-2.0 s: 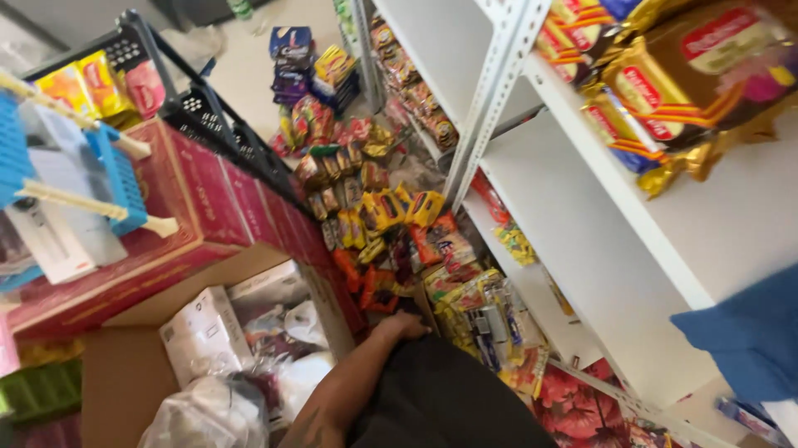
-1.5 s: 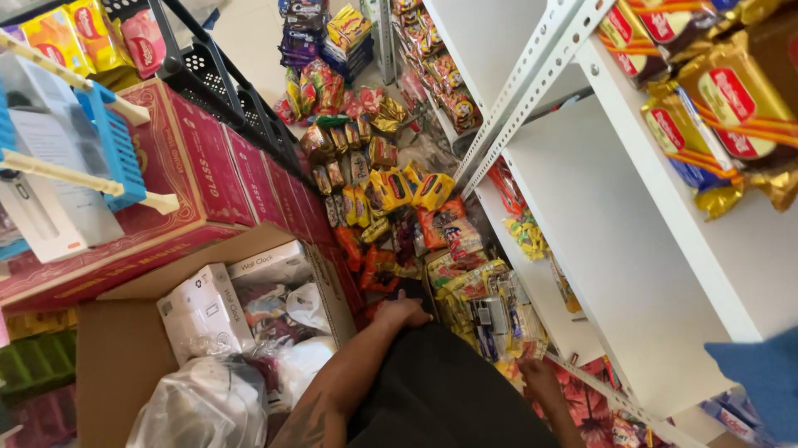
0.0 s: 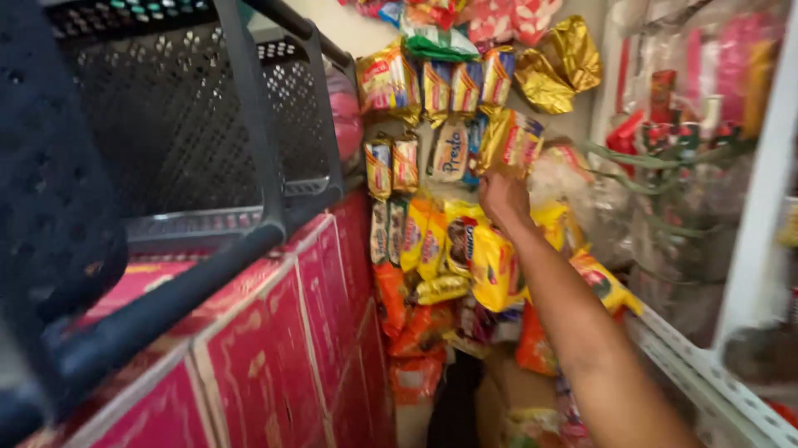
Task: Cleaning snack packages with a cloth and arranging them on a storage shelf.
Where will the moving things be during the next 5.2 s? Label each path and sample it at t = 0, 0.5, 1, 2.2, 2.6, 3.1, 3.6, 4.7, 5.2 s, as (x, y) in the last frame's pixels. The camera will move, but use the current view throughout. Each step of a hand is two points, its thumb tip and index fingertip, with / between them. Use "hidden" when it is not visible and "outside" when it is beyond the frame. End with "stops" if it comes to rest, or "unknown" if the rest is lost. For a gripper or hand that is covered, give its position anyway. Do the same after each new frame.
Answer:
gold Rebisco snack pack: (510, 143) (471, 130) outside hidden hidden hidden hidden hidden hidden
right hand: (485, 176)/(488, 177) (471, 152)/(476, 158) (414, 355)/(424, 354) outside outside outside outside outside outside

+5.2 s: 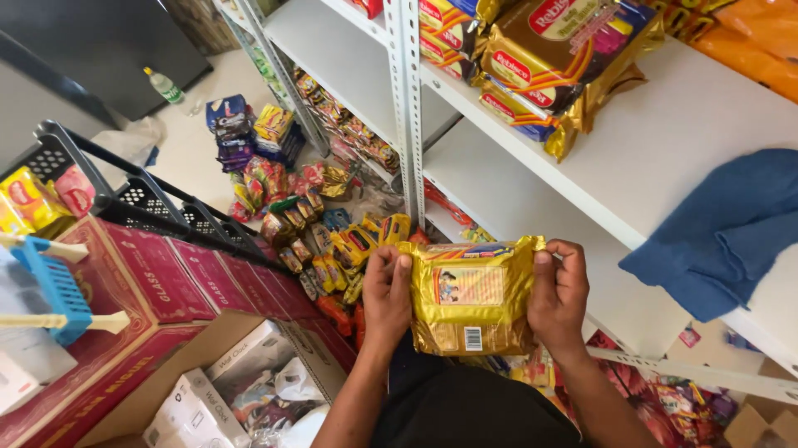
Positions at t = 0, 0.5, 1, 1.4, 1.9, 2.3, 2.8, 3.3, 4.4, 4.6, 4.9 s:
gold Rebisco snack pack: (471, 299) (474, 290) (481, 289) (480, 289) (460, 287) (431, 288) (460, 313) (456, 320) (431, 293) (449, 317) (454, 316)
blue cloth: (721, 236) (721, 236) (721, 236) (721, 236) (721, 236) (721, 236) (721, 236) (696, 221) (456, 281) (455, 252) (460, 249)
left hand: (403, 260)/(409, 264) (417, 272)/(420, 269) (418, 270)/(424, 270) (412, 267)/(418, 265) (397, 264)/(402, 260) (402, 276)/(411, 266) (420, 316)/(458, 309) (389, 300)/(461, 294) (384, 286)/(450, 276) (399, 290)/(460, 280) (405, 291)/(464, 284)
right hand: (539, 255)/(540, 251) (538, 247)/(536, 246) (546, 247)/(546, 245) (552, 249)/(551, 244) (521, 284)/(522, 275) (472, 301)/(470, 295) (463, 360)/(466, 353) (716, 187)/outside (457, 320)/(436, 286) (463, 283)/(451, 256) (472, 270)/(464, 260)

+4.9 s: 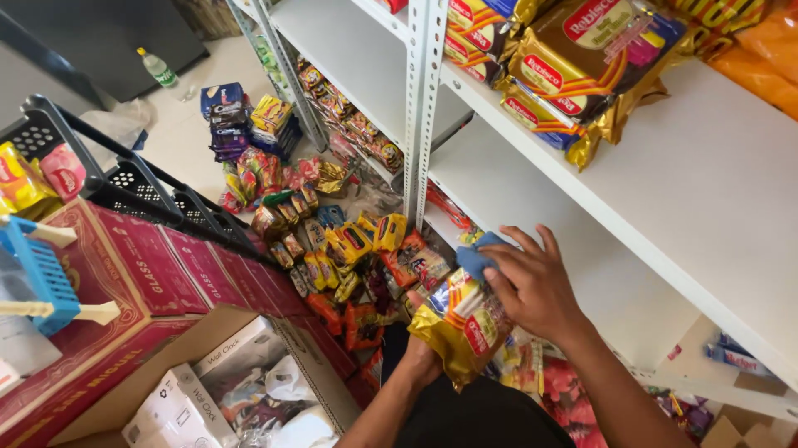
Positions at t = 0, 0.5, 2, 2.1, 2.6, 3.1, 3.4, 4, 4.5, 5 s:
gold Rebisco snack pack: (461, 324) (459, 331) (439, 272) (427, 274) (431, 284) (419, 296) (421, 299) (418, 314) (457, 315) (479, 321)
blue cloth: (481, 256) (476, 267) (428, 357) (447, 385) (424, 324) (432, 279) (479, 331) (500, 311) (535, 311) (528, 314)
left hand: (413, 295)/(472, 292) (412, 302)/(470, 295) (401, 288)/(432, 272) (381, 283)/(425, 269) (392, 304)/(435, 282) (393, 298)/(430, 284) (382, 301)/(421, 290) (362, 307)/(419, 291) (408, 327)/(434, 287) (476, 316)/(477, 299)
right hand: (487, 278)/(479, 268) (482, 287)/(475, 266) (452, 368)/(422, 340) (474, 381)/(443, 362) (453, 343)/(431, 316) (456, 314)/(433, 282) (493, 296)/(488, 278) (492, 295)/(493, 279) (526, 308)/(520, 286) (533, 314)/(516, 299)

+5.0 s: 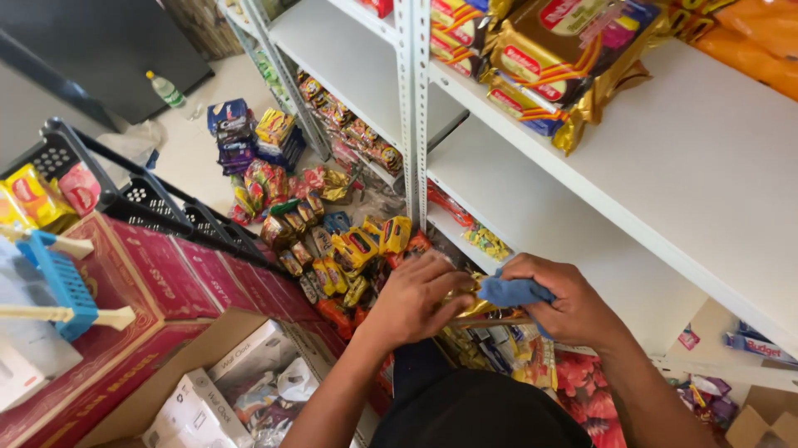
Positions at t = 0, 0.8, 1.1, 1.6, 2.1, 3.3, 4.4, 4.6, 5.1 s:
gold Rebisco snack pack: (471, 305) (454, 297) (459, 279) (454, 290) (455, 284) (471, 336) (416, 308) (420, 310) (443, 320)
blue cloth: (515, 294) (509, 269) (436, 330) (448, 328) (437, 328) (474, 385) (473, 308) (452, 267) (461, 267)
left hand: (467, 299)/(467, 283) (455, 275)/(442, 288) (453, 271)/(440, 287) (452, 277)/(440, 293) (442, 275)/(437, 293) (440, 336)/(447, 325) (402, 291)/(395, 317) (406, 291)/(404, 316) (431, 295)/(436, 314)
right hand: (524, 296)/(506, 281) (516, 257)/(511, 245) (450, 336)/(448, 329) (460, 326)/(455, 314) (461, 321)/(458, 312) (498, 302)/(453, 313) (480, 291)/(476, 276) (457, 284)/(465, 242) (447, 273)/(467, 249)

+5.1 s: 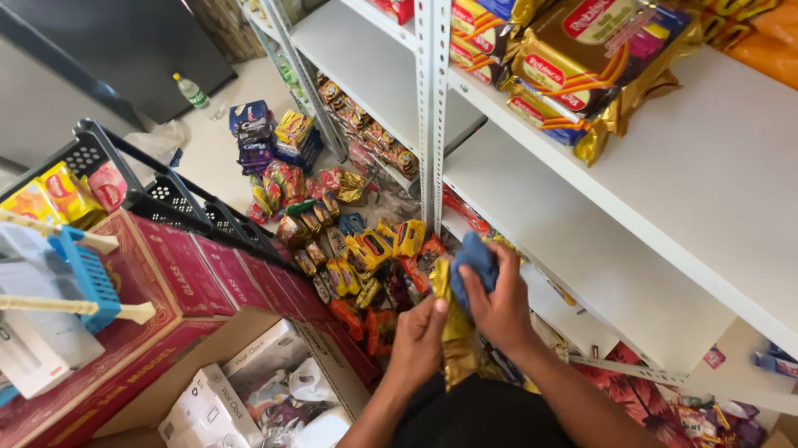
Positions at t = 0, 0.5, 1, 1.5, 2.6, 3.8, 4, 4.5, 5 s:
gold Rebisco snack pack: (454, 324) (451, 312) (446, 331) (444, 319) (433, 324) (414, 282) (413, 280) (433, 286) (430, 317)
blue cloth: (473, 270) (476, 278) (479, 348) (502, 305) (465, 296) (445, 317) (453, 324) (440, 325) (543, 267)
left hand: (442, 298)/(446, 316) (441, 293)/(442, 315) (424, 309)/(443, 314) (441, 340)/(391, 288) (452, 336)/(444, 310) (398, 295)/(414, 282) (388, 294)/(408, 277) (393, 304)/(424, 285) (394, 334)/(417, 309)
right hand: (459, 276)/(479, 252) (473, 275)/(476, 259) (477, 297)/(441, 309) (481, 316)/(479, 275) (457, 325)/(461, 285) (446, 352)/(422, 332) (447, 367)/(425, 345) (461, 345)/(457, 325) (555, 270)/(553, 235)

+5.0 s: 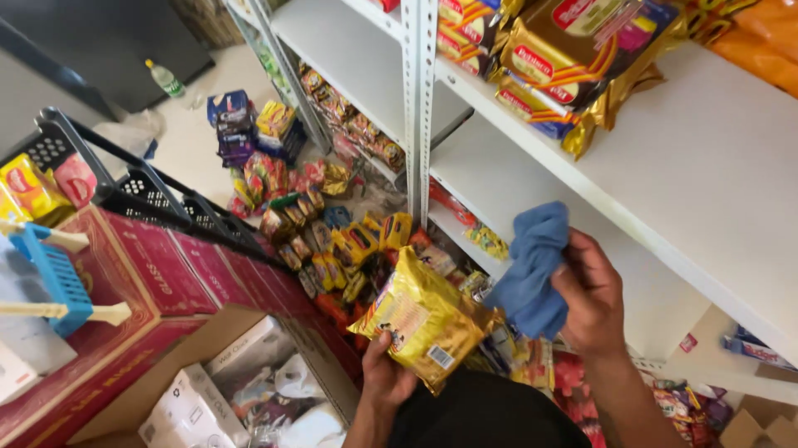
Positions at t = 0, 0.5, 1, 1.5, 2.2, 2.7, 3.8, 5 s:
gold Rebisco snack pack: (421, 320) (438, 342) (435, 344) (430, 342) (418, 331) (428, 335) (416, 296) (416, 276)
blue cloth: (534, 270) (479, 308) (475, 320) (489, 334) (488, 334) (492, 335) (486, 305) (430, 325)
left hand: (385, 337)/(409, 311) (410, 347)/(431, 322) (406, 345)/(426, 320) (391, 346)/(413, 318) (405, 347)/(408, 310) (406, 347)/(415, 313) (358, 285)/(412, 262) (354, 290)/(396, 258)
right hand: (546, 273)/(543, 238) (488, 319)/(480, 291) (481, 322)/(474, 298) (498, 319)/(482, 297) (473, 343)/(469, 321) (476, 343)/(474, 329) (442, 367)/(433, 348) (450, 338)/(432, 314)

